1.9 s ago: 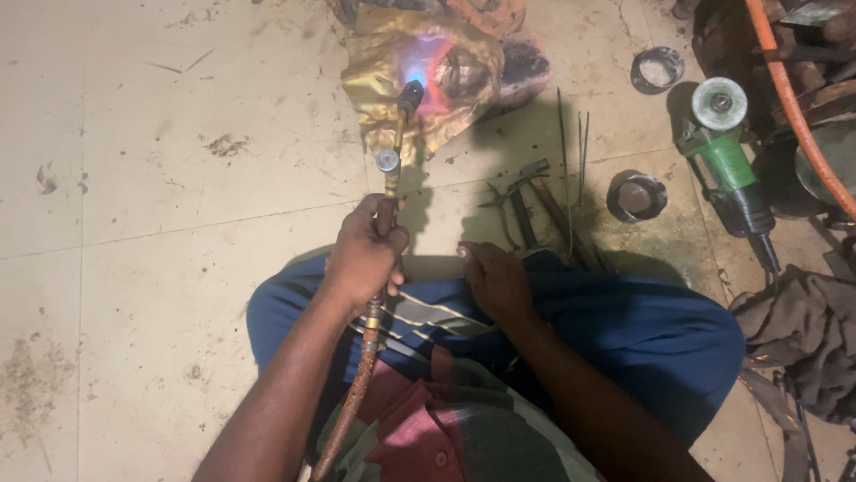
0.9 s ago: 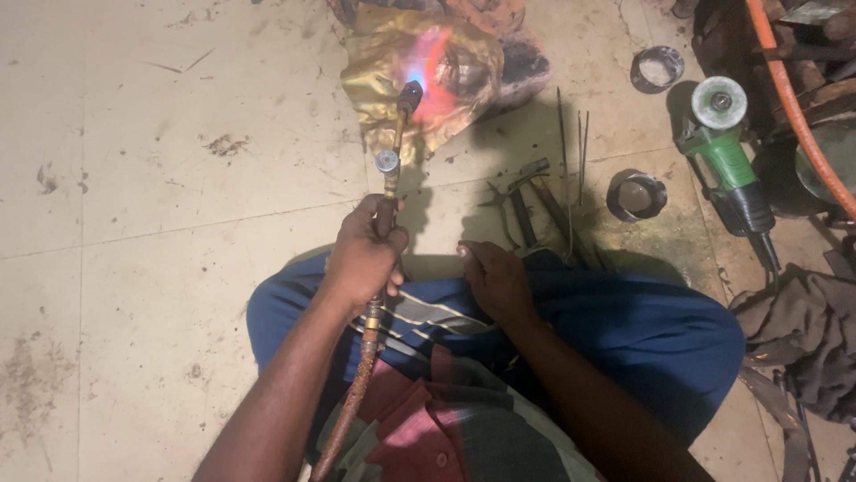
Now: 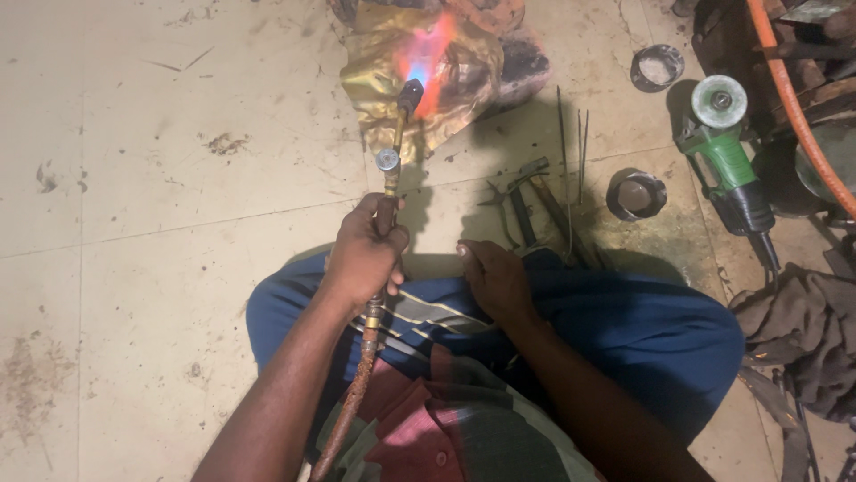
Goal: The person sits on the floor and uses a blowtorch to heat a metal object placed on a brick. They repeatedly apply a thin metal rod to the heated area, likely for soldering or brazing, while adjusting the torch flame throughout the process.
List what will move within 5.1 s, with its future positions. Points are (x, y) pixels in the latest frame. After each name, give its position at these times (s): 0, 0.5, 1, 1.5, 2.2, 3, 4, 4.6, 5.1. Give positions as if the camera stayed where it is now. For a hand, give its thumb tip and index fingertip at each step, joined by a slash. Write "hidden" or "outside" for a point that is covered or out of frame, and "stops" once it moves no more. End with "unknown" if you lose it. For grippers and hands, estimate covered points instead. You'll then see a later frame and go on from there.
brass blowtorch with hose: (391, 173) (391, 175) (403, 204) (423, 217) (419, 212) stops
left hand: (402, 232)/(403, 207) (402, 236)/(403, 211) (405, 264)/(408, 241) (420, 270)/(415, 248) (420, 260)/(414, 237) stops

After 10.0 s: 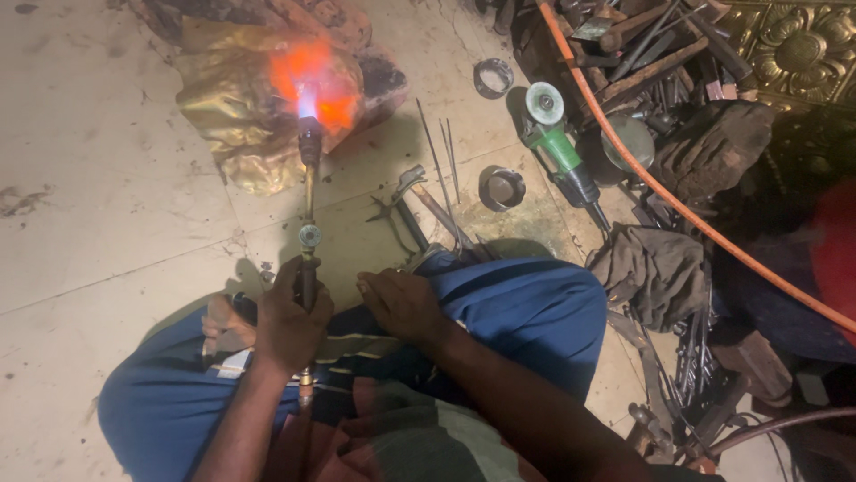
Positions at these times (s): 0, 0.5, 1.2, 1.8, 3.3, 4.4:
brass blowtorch with hose: (309, 242) (294, 244) (287, 248) (293, 246) (292, 249) (298, 258)
dark metal pliers: (391, 218) (391, 218) (391, 218) (391, 218) (391, 218) (412, 191)
left hand: (322, 287)/(314, 262) (313, 297)/(303, 267) (312, 305)/(299, 274) (314, 300)/(308, 297) (313, 307)/(301, 274) (316, 324)/(303, 282)
right hand: (361, 287)/(361, 277) (360, 285)/(360, 273) (365, 281)/(365, 272) (368, 281)/(368, 268) (398, 256)/(405, 257) (408, 213)/(413, 211)

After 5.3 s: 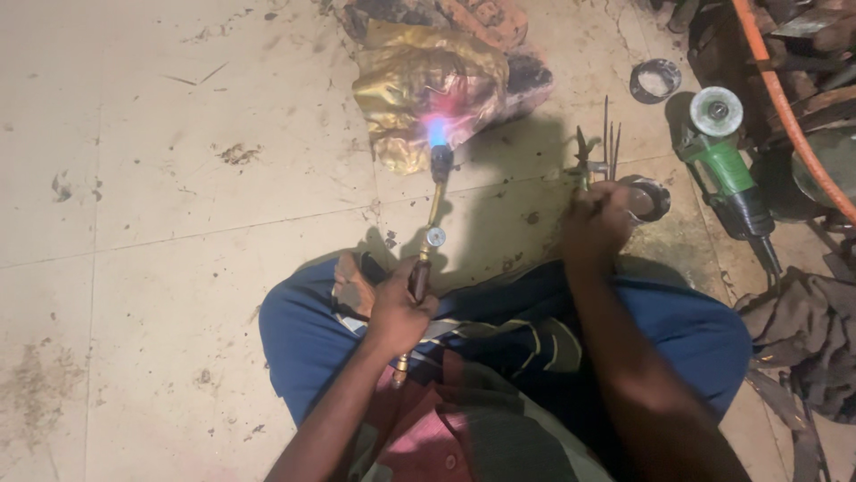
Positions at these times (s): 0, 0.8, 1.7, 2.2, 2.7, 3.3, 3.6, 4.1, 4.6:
brass blowtorch with hose: (429, 241) (410, 232) (416, 231) stops
dark metal pliers: (583, 163) (530, 229) (560, 202) (576, 205) (579, 203) (583, 201) stops
left hand: (430, 296)/(427, 263) (421, 286)/(416, 250) stops
right hand: (592, 191)/(596, 189) (535, 243)/(540, 242) (566, 216)/(587, 188) (587, 218)/(579, 221) (588, 214)/(578, 211) (590, 214)/(580, 214) stops

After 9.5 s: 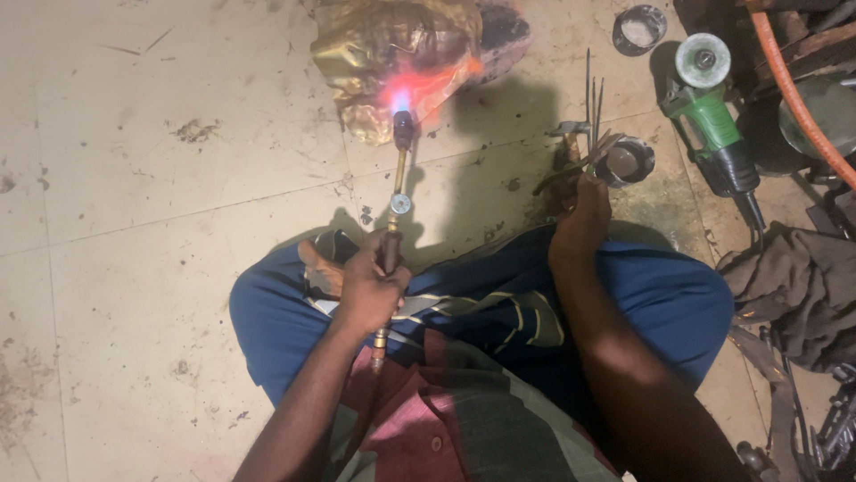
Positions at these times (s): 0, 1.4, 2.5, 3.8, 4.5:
brass blowtorch with hose: (397, 210) (428, 185) stops
dark metal pliers: (578, 165) (570, 170) (546, 176) stops
left hand: (406, 272)/(400, 236) (433, 242)/(433, 214) stops
right hand: (588, 178)/(577, 181) (579, 178)/(566, 181) (558, 181)/(547, 178) stops

